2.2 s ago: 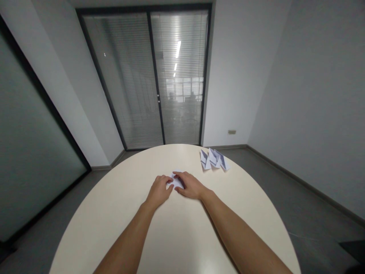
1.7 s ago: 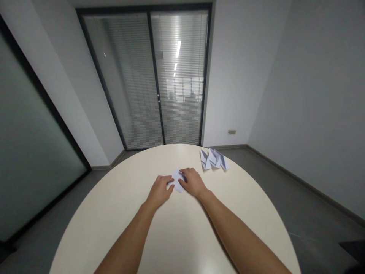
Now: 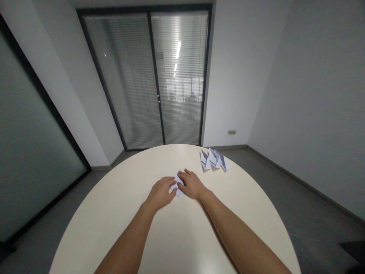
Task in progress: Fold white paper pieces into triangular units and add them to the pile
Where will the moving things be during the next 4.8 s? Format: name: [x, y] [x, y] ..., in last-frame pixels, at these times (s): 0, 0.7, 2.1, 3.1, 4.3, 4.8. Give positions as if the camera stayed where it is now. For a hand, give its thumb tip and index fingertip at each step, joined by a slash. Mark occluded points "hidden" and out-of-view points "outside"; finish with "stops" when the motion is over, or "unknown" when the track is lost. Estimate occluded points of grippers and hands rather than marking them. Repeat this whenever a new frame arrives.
left hand: [175, 188]/[178, 183] [174, 187]/[177, 182] [170, 185]/[174, 184] [168, 179]/[170, 181] [165, 181]/[166, 180] [169, 183]/[173, 180]
right hand: [179, 184]/[176, 176] [176, 189]/[175, 178] [177, 191]/[174, 186] [180, 176]/[179, 177] [180, 182]/[175, 180] [182, 179]/[179, 178]

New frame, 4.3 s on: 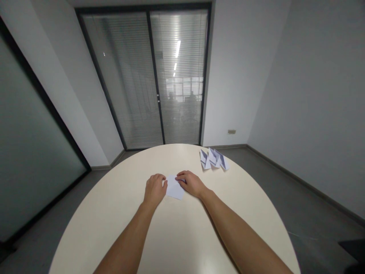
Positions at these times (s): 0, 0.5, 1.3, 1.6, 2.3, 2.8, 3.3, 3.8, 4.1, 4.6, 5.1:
white folded paper boat: [175, 186] [176, 187] [178, 187] [178, 188] [179, 193] [175, 181] [174, 172] [176, 172] [174, 175] stops
left hand: [165, 181]/[166, 179] [169, 183]/[173, 179] [171, 187]/[174, 178] [171, 187]/[175, 178] [173, 184]/[174, 181] [166, 176]/[167, 176] [165, 174]/[165, 174] [164, 173]/[166, 170] [161, 176]/[165, 175] [165, 183]/[170, 182] [167, 180]/[168, 181]
right hand: [180, 181]/[175, 180] [182, 178]/[179, 178] [184, 176]/[183, 178] [184, 177]/[183, 178] [180, 175]/[178, 173] [178, 180]/[179, 168] [179, 182]/[188, 157] [184, 177]/[184, 174] [187, 176]/[182, 175] [187, 180]/[179, 178] [183, 179]/[182, 181]

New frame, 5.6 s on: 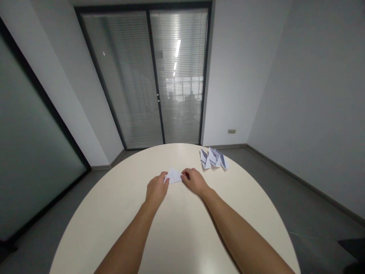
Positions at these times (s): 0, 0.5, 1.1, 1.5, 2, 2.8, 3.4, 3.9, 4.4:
left hand: [167, 178]/[167, 174] [169, 181]/[171, 176] [174, 184]/[174, 176] [174, 183]/[172, 176] [174, 184]/[173, 176] [171, 180]/[173, 176] [171, 178]/[170, 168] [172, 184]/[178, 178] [175, 184]/[178, 182]
right hand: [182, 175]/[182, 176] [178, 183]/[172, 180] [178, 182]/[174, 181] [177, 183]/[175, 177] [179, 183]/[176, 173] [177, 178]/[178, 178] [180, 174]/[179, 172] [184, 173]/[181, 172] [180, 180]/[178, 177]

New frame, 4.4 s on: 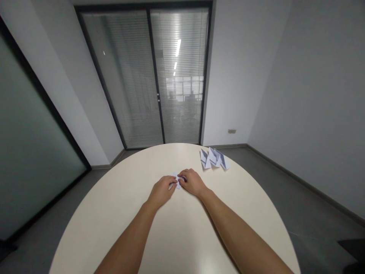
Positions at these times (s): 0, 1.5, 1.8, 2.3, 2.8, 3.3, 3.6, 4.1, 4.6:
left hand: [175, 184]/[178, 182] [172, 183]/[173, 179] [171, 183]/[173, 177] [171, 182]/[173, 178] [171, 182]/[172, 176] [170, 175]/[171, 174] [170, 173]/[171, 174] [168, 173]/[170, 173] [164, 171]/[165, 171]
right hand: [180, 180]/[178, 177] [179, 181]/[177, 177] [179, 181]/[177, 177] [178, 182]/[177, 177] [179, 181]/[176, 172] [177, 173]/[175, 169] [177, 172]/[175, 171] [178, 170]/[176, 171] [183, 170]/[177, 168]

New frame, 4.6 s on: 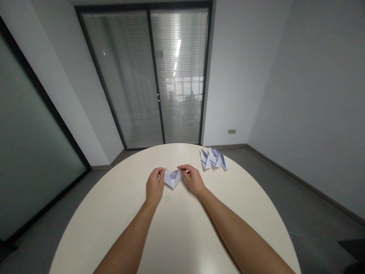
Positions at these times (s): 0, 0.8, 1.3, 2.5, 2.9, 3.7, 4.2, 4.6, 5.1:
left hand: [163, 170]/[165, 171] [153, 170]/[153, 169] [156, 175]/[158, 172] [169, 182]/[164, 174] [162, 181]/[158, 174] [163, 180]/[163, 175] [170, 182]/[167, 176] [169, 179]/[169, 177] [161, 174]/[162, 174]
right hand: [182, 170]/[177, 168] [188, 172]/[182, 168] [188, 172]/[183, 171] [176, 183]/[175, 174] [182, 179]/[179, 173] [181, 177]/[178, 174] [178, 182]/[181, 175] [179, 179]/[181, 174] [183, 173]/[180, 173]

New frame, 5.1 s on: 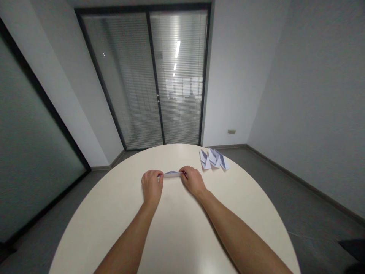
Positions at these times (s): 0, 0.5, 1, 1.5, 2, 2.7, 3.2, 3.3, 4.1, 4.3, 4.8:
white folded paper boat: [172, 174] [179, 165] [191, 158] [195, 158] [196, 159] [196, 159] [196, 159] [196, 159] [168, 168] [168, 172] [169, 174]
left hand: [161, 174]/[162, 175] [161, 179]/[160, 174] [163, 180]/[161, 175] [163, 180]/[161, 175] [172, 184]/[168, 174] [176, 187]/[174, 176] [175, 188]/[173, 177] unknown
right hand: [183, 174]/[180, 173] [190, 172]/[185, 171] [195, 174]/[191, 168] [196, 174]/[192, 168] [179, 179]/[178, 170] [179, 182]/[177, 173] [184, 174]/[183, 169] [186, 173]/[186, 165] [182, 172]/[179, 168] [183, 177]/[178, 170] [184, 178]/[176, 172]

